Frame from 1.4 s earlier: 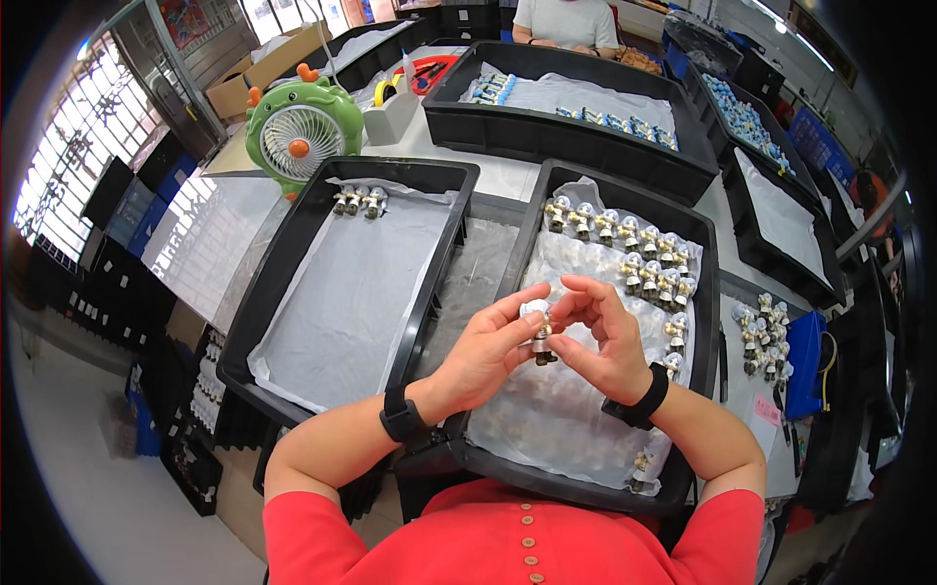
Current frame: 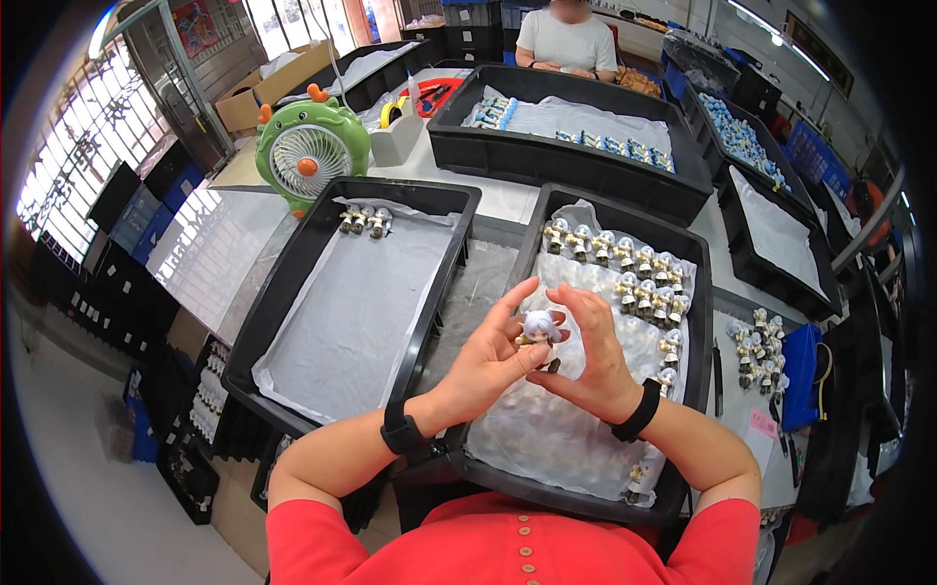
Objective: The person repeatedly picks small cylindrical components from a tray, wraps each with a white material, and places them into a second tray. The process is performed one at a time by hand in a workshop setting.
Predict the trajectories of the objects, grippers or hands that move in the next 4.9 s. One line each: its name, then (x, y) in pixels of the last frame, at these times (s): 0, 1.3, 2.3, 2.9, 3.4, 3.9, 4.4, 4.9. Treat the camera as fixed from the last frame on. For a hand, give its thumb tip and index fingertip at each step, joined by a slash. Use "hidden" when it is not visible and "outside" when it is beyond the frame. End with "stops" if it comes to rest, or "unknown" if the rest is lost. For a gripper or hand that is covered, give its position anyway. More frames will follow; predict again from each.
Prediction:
white-haired figurine with gold trim: (540, 338) (395, 221) stops
white-haired figurine with gold trim: (627, 291) (627, 291) (627, 291) (629, 288) (630, 287) (535, 326) (527, 331) (537, 334)
left hand: (547, 352)/(534, 281) (402, 235)/(387, 223) (409, 248)/(396, 222) (436, 317)/(439, 282) (583, 405)/(601, 381) (538, 320)/(534, 301) (533, 336)/(534, 302) (536, 336)/(550, 303)
right hand: (537, 371)/(559, 291) (559, 350)/(584, 271) (561, 338)/(563, 296) (625, 312)/(615, 271) (634, 300)/(625, 266) (543, 350)/(543, 278) (540, 361)/(534, 285) (535, 373)/(548, 282)

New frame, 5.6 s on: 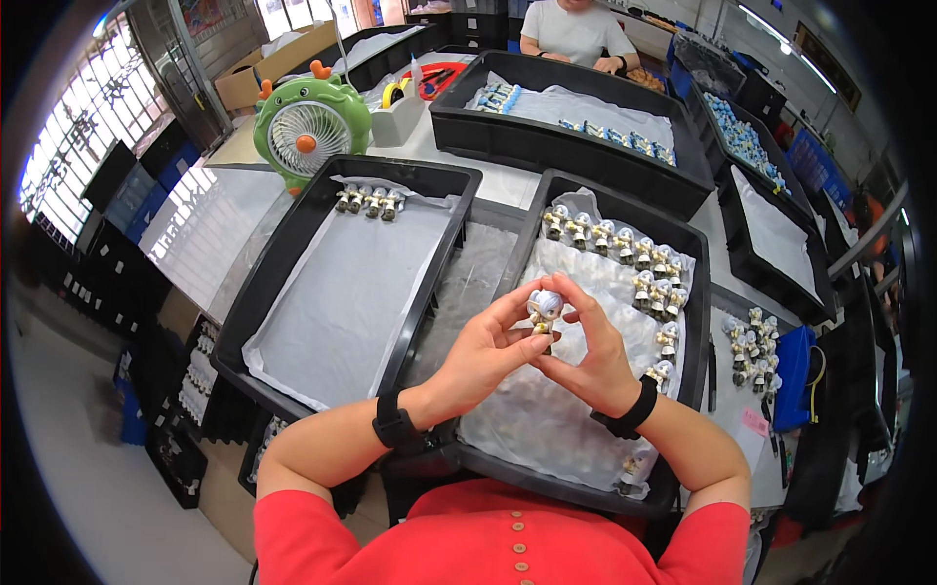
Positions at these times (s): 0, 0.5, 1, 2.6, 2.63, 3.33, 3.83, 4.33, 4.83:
white-haired figurine with gold trim: (543, 316) (540, 319) (541, 323) (543, 324) (544, 324) (538, 335) (542, 332) stops
left hand: (546, 338)/(546, 283) (543, 334)/(545, 286) (538, 326)/(546, 289) (535, 324)/(545, 289) (535, 324)/(544, 291) (544, 338)/(555, 312) (530, 315)/(559, 302) (536, 319)/(556, 296) (523, 306)/(553, 291)
right hand: (538, 355)/(559, 275) (534, 361)/(555, 278) (535, 362)/(552, 286) (537, 361)/(552, 289) (538, 362)/(553, 289) (533, 371)/(539, 297) (535, 371)/(546, 300) stops

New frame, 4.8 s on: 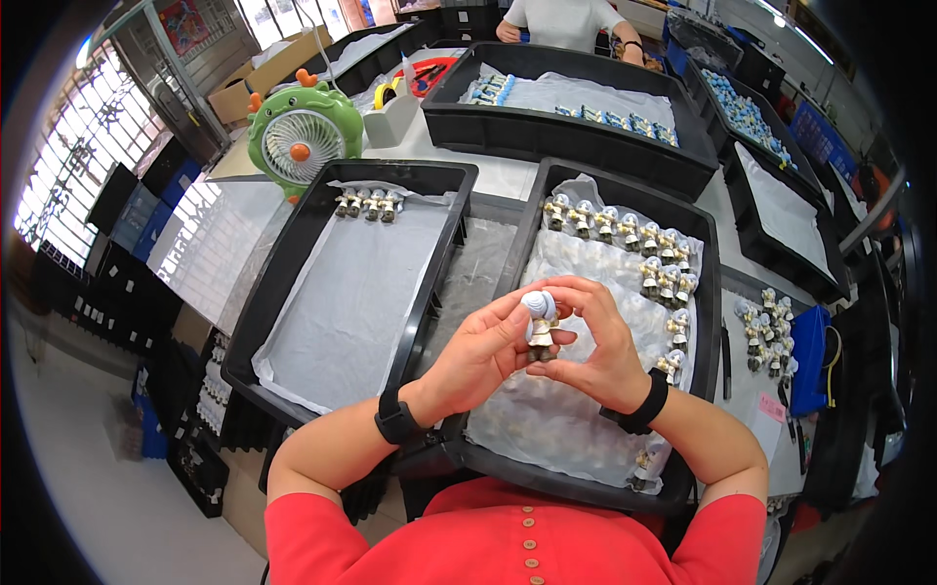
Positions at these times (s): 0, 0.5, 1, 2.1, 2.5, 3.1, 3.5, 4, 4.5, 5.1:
white-haired figurine with gold trim: (540, 325) (542, 312) (401, 206) (404, 202) (408, 209) stops
white-haired figurine with gold trim: (650, 275) (650, 275) (650, 275) (650, 275) (649, 270) (647, 265) (572, 326) (549, 334) (553, 325) (547, 321)
left hand: (524, 305)/(556, 286) (534, 311)/(547, 275) (404, 214)/(392, 203) (412, 205)/(401, 195) (492, 278)/(501, 256) (576, 352)/(585, 335) (545, 327)/(553, 293) (540, 335)/(546, 299) (549, 333)/(550, 295) (555, 351)/(550, 288)
right hand: (539, 368)/(552, 296) (551, 359)/(569, 275) (573, 317)/(581, 266) (567, 313)/(566, 281) (625, 305)/(621, 272) (649, 270)/(643, 262) (574, 330)/(576, 295) (550, 377)/(556, 299) (544, 367)/(558, 290) (541, 359)/(559, 281)

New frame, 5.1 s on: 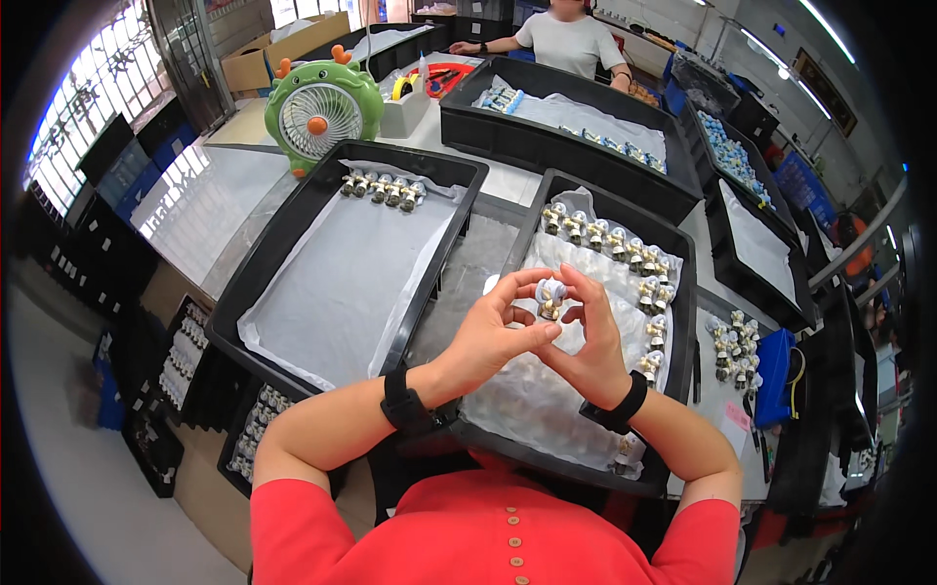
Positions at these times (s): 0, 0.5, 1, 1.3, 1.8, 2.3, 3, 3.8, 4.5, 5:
left hand: (557, 328)/(551, 276) (556, 331)/(547, 282) (534, 303)/(545, 279) (534, 302)/(545, 278) (526, 300)/(539, 282) (543, 312)/(556, 294) (549, 335)/(559, 294) (529, 291)/(548, 289) (517, 286)/(531, 279) (528, 295)/(532, 272)
right hand: (538, 340)/(565, 267) (537, 348)/(568, 267) (541, 350)/(579, 257) (541, 346)/(575, 257) (545, 346)/(581, 258) (544, 350)/(577, 267) (549, 339)/(585, 260) (543, 352)/(574, 263) (552, 336)/(567, 318) (554, 331)/(571, 317)

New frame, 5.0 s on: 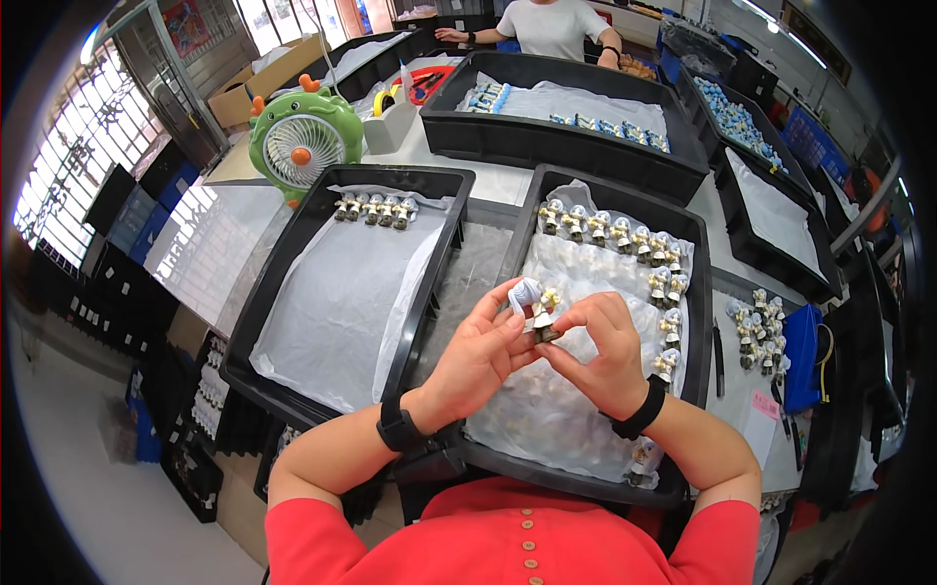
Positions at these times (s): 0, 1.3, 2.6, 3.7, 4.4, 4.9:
white-haired figurine with gold trim: (537, 310) (541, 319) (506, 290) hidden (421, 216) (421, 216)
white-haired figurine with gold trim: (638, 462) (638, 462) (638, 462) (638, 462) (643, 456) (615, 396)
left hand: (517, 310)/(525, 283) (525, 319)/(539, 286) (504, 292)/(499, 246) (421, 209)/(417, 201) (585, 333)/(598, 315) (590, 402)/(605, 350)
right hand: (551, 344)/(567, 329) (546, 358)/(557, 307) (558, 331)/(532, 320) (589, 296)/(571, 279) (652, 457)/(647, 437) (625, 404)/(617, 372)

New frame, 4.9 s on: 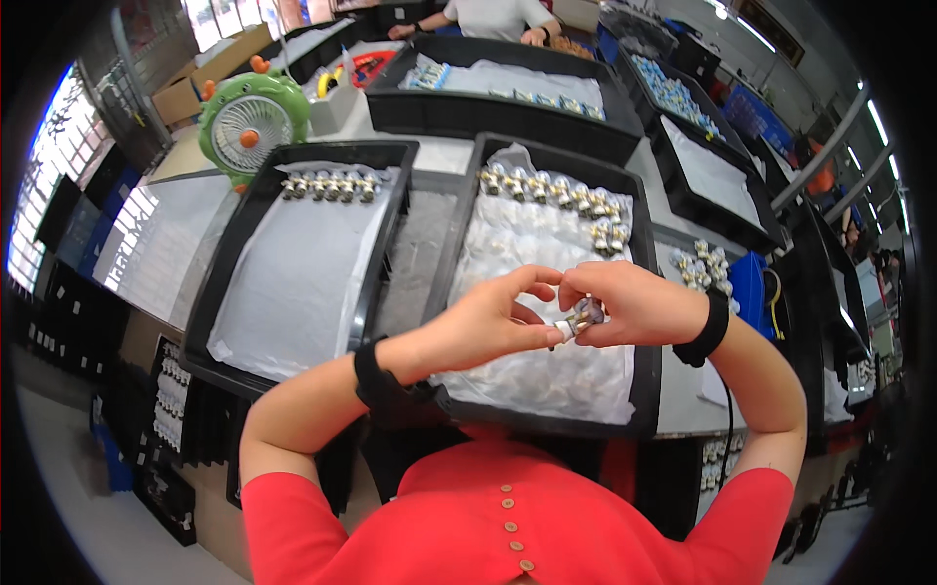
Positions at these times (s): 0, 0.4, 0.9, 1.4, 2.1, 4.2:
white-haired figurine with gold trim: (578, 320) (515, 254) (502, 259) (499, 259) (494, 256) (486, 253)
left hand: (554, 334)/(562, 287) (505, 280)/(505, 246) (491, 266)/(491, 245) (489, 261)/(489, 240) (478, 259)/(479, 239) (476, 248)/(497, 238)
right hand: (588, 336)/(576, 307) (512, 277)/(517, 237) (524, 268)/(507, 231) (525, 262)/(506, 234) (510, 298)/(497, 229) (496, 304)/(510, 238)

